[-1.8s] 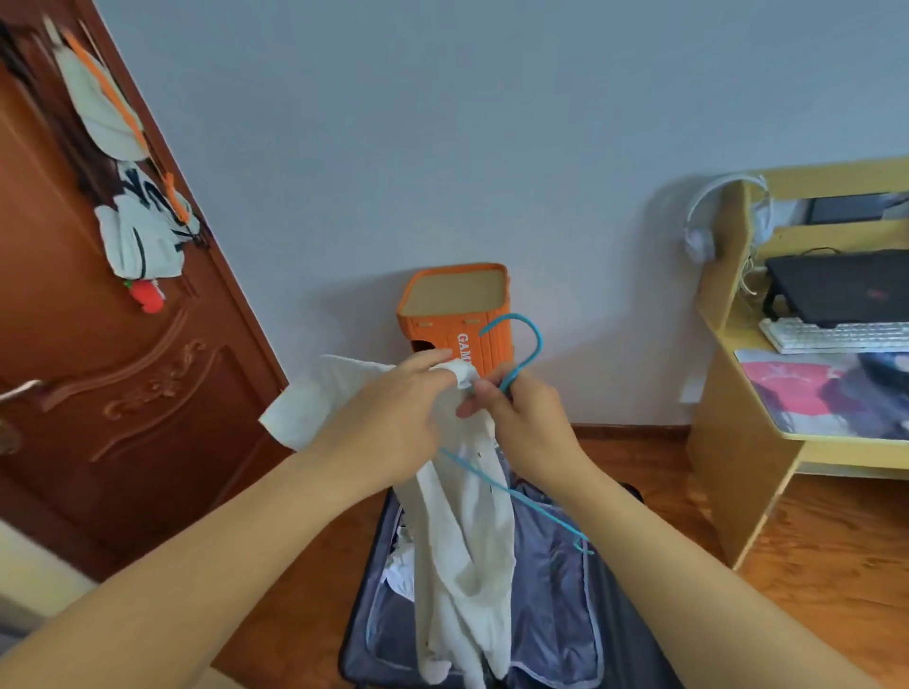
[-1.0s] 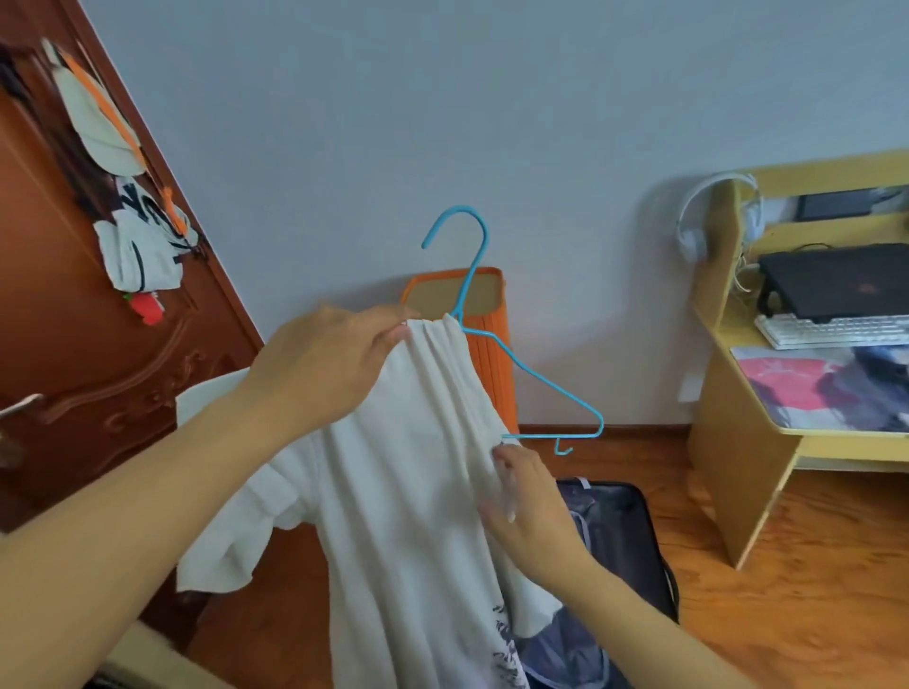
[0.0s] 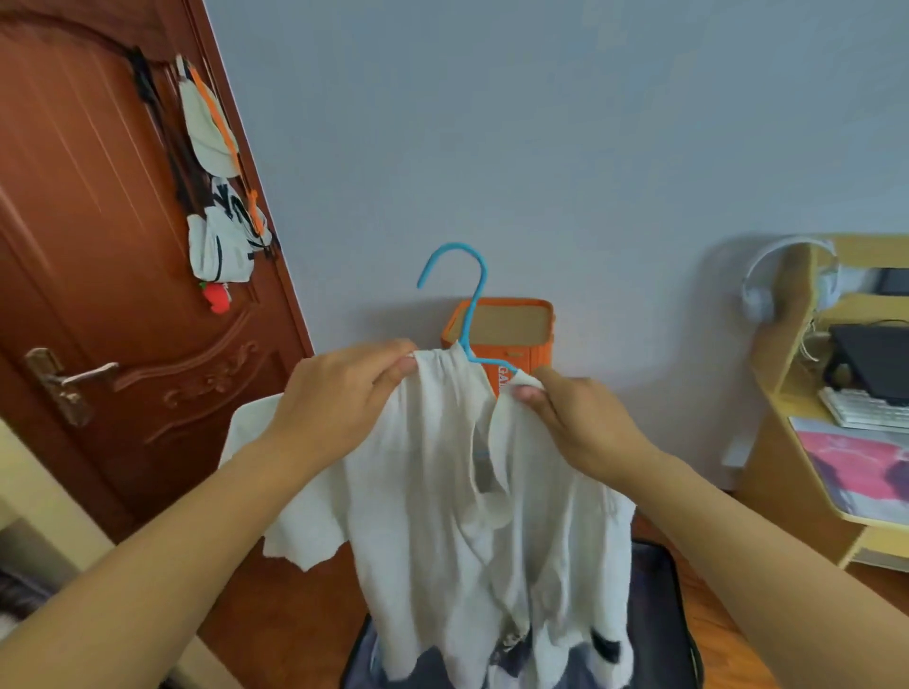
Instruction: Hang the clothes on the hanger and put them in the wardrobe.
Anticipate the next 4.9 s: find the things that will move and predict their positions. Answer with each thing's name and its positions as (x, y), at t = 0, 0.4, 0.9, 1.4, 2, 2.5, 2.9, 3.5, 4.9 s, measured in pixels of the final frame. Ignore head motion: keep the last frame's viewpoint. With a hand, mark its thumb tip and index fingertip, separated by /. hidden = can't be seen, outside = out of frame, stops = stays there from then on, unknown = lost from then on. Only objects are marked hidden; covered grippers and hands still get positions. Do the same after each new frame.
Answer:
white T-shirt with navy graphic and sleeve patch: (454, 504) (471, 520) (505, 522) (468, 538) (375, 573) (130, 661) outside hidden hidden
turquoise wire hanger: (466, 369) (550, 347) (462, 378) (455, 341) (354, 411) (3, 412) hidden hidden hidden
left hand: (404, 359)/(410, 345) (228, 416)/(232, 430) (429, 372)/(414, 391) (414, 319)/(406, 334) (304, 377)/(309, 368) outside outside unknown
right hand: (521, 386)/(541, 400) (618, 348)/(653, 374) (623, 337)/(626, 368) (605, 466)/(611, 423) (432, 482)/(448, 497) (227, 391)/(192, 376) outside unknown

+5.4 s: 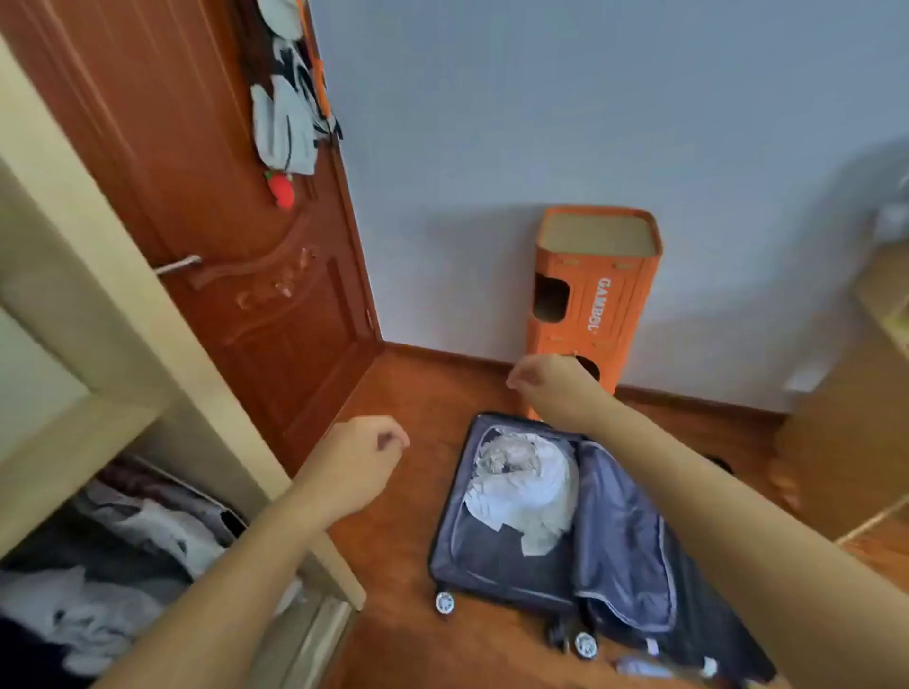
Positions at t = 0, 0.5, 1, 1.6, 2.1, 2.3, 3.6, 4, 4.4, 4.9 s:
white T-shirt with navy lettering: (523, 486) (523, 486) (523, 486) (532, 460) (537, 479) (532, 479) (850, 287) (832, 338) (708, 315) (284, 214)
left hand: (397, 436)/(412, 449) (519, 520)/(533, 524) (517, 495)/(523, 497) (511, 497)/(516, 494) (527, 485)/(537, 477) (514, 471)/(531, 457) (763, 265)/(746, 271) (769, 204)/(781, 181) (644, 219)/(662, 202) outside
right hand: (525, 383)/(513, 391) (679, 517)/(682, 530) (574, 526)/(569, 526) (552, 474)/(543, 472) (565, 525)/(560, 521) (566, 494)/(576, 505) outside/(898, 17) outside (789, 73)/(787, 120) outside

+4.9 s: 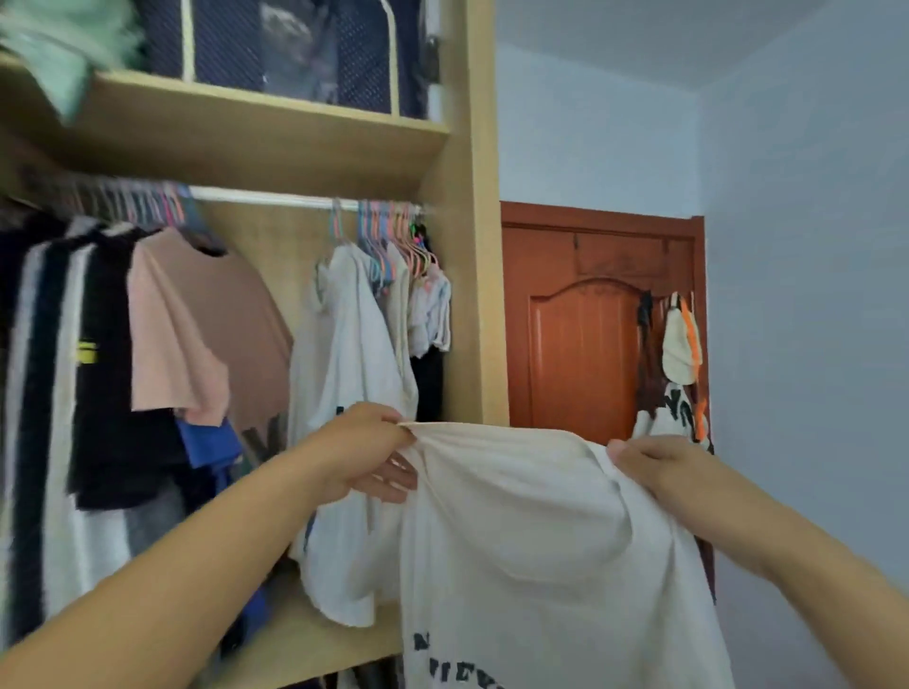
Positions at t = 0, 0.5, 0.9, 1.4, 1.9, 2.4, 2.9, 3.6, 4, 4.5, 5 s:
white T-shirt with navy graphic and sleeve patch: (348, 398) (348, 398) (348, 398) (303, 368) (317, 362) stops
turquoise wire hanger: (335, 234) (335, 234) (335, 234) (309, 235) (305, 239) (305, 239) (305, 239) (305, 239) (305, 239) hidden hidden
white T-shirt with navy lettering: (554, 561) (257, 437) (215, 404) (214, 389) (226, 390) (208, 392) (218, 390) (267, 433) (365, 526) outside outside
blue wire hanger: hidden hidden (335, 244) (335, 244) (335, 244) (335, 244) (333, 241) (322, 218) (405, 288) outside outside
left hand: (407, 440)/(416, 448) (251, 366)/(260, 359) (221, 339)/(225, 338) (198, 326)/(213, 318) (216, 328)/(231, 322) (199, 331)/(216, 324) (205, 338)/(221, 330) (266, 406)/(289, 406) (379, 461)/(387, 464) (552, 634)/(530, 672) outside
right hand: (606, 441)/(640, 497) (399, 321)/(398, 338) (347, 267)/(358, 266) (289, 266)/(303, 267) (341, 247)/(354, 251) (340, 271)/(347, 259) (370, 243)/(372, 239) (388, 232)/(394, 231) (500, 354)/(492, 361) outside outside

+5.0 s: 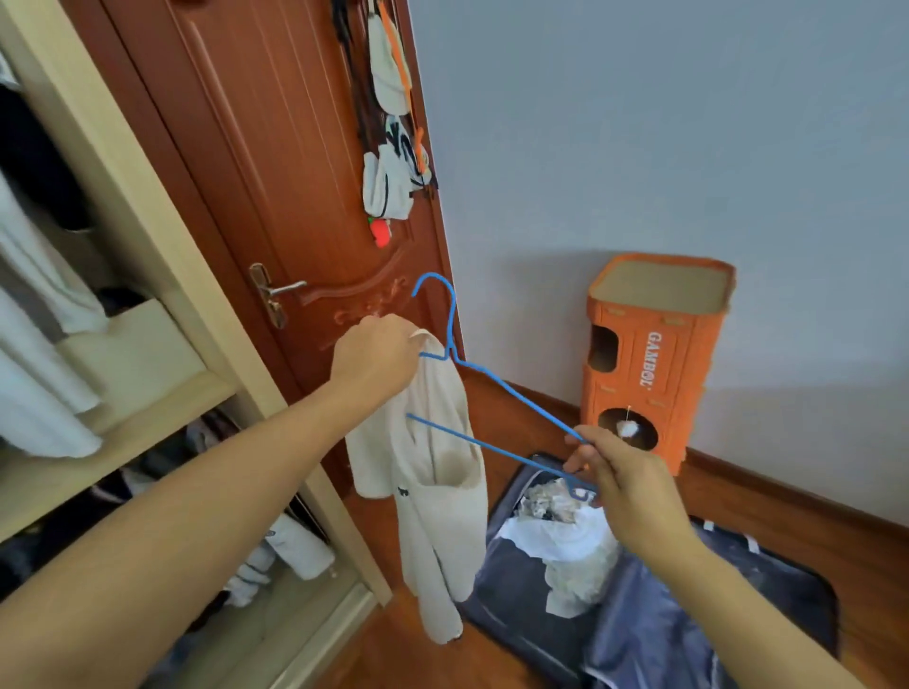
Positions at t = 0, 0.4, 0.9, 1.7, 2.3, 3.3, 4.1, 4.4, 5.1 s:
white T-shirt with navy lettering: (426, 469) (470, 430) (479, 453) (533, 461) (532, 468) (361, 468) outside outside outside
blue wire hanger: (454, 384) (521, 297) (455, 287) (548, 269) (508, 291) (250, 255) outside outside outside
left hand: (419, 331)/(419, 346) (486, 252)/(475, 253) (421, 251)/(410, 247) (385, 278)/(370, 241) (474, 282)/(456, 287) (197, 221)/(194, 236) outside unknown
right hand: (579, 439)/(561, 440) (679, 381)/(657, 377) (699, 467)/(654, 437) (649, 275)/(645, 291) (627, 283)/(623, 300) (413, 319)/(389, 340) outside outside outside

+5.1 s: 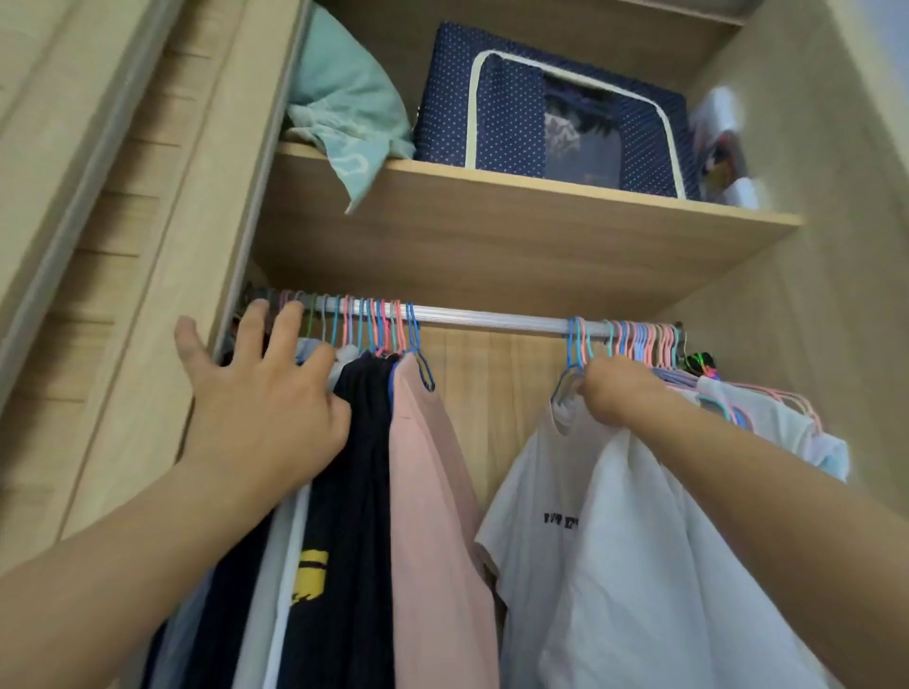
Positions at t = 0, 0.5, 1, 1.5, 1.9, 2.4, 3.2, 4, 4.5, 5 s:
white T-shirt with navy lettering: (611, 554) (626, 572) (626, 572) (626, 572) (626, 572) hidden hidden hidden hidden hidden
pale mint wire hanger: (611, 358) (611, 358) (628, 367) (666, 337) outside hidden hidden hidden hidden hidden
left hand: (320, 401)/(303, 370) (387, 394)/(375, 370) (452, 415)/(441, 408) (571, 497)/(564, 490) outside unknown
right hand: (583, 380)/(596, 382) (611, 369)/(629, 410) (676, 403)/(686, 386) (774, 357)/(764, 372) outside unknown

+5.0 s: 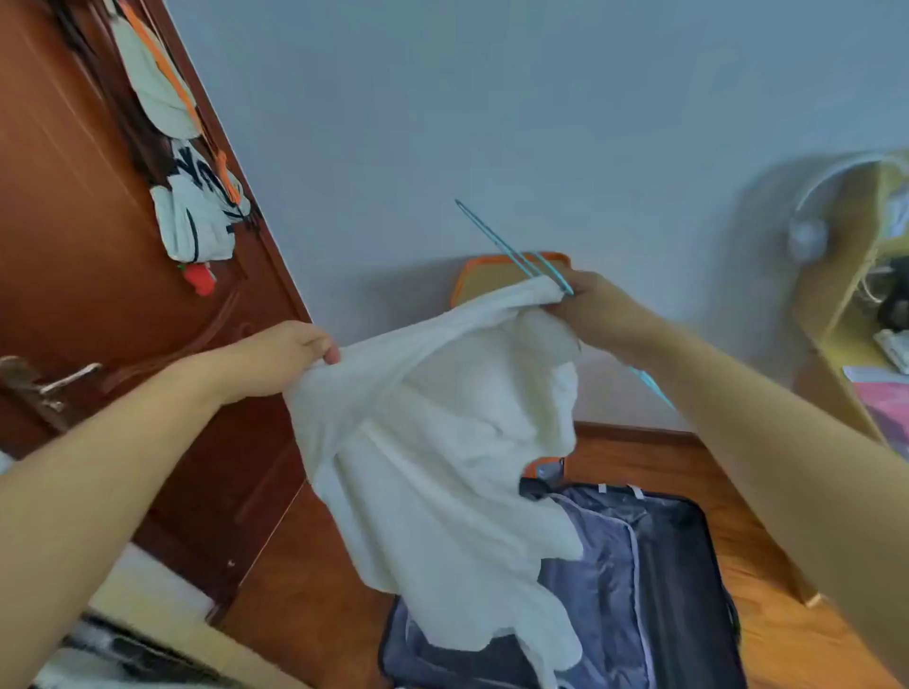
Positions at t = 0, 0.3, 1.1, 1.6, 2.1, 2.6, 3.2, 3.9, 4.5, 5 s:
pale mint wire hanger: (547, 284) (572, 356) (873, 357) (640, 418) (678, 429) (832, 580) (584, 481) (619, 341) (391, 348) (417, 327)
white T-shirt with small black logo: (447, 455) (462, 460) (507, 560) (467, 554) (526, 549) (467, 570) (470, 567) (485, 544) (432, 511) (500, 513)
left hand: (323, 340)/(337, 367) (407, 357)/(394, 330) (474, 376)/(460, 389) (421, 475)/(415, 458) (357, 422)/(399, 352) (436, 426)/(448, 414) (397, 425)/(427, 397) (532, 302)/(494, 293) (310, 335)/(292, 339) (325, 315)/(321, 320)
right hand: (531, 303)/(527, 308) (493, 221)/(476, 234) (690, 316)/(748, 330) (558, 366)/(577, 391) (619, 403)/(654, 425) (789, 505)/(774, 526) (558, 419)/(575, 452) (646, 444)/(642, 428) (694, 441)/(641, 422) (594, 376)/(593, 344)

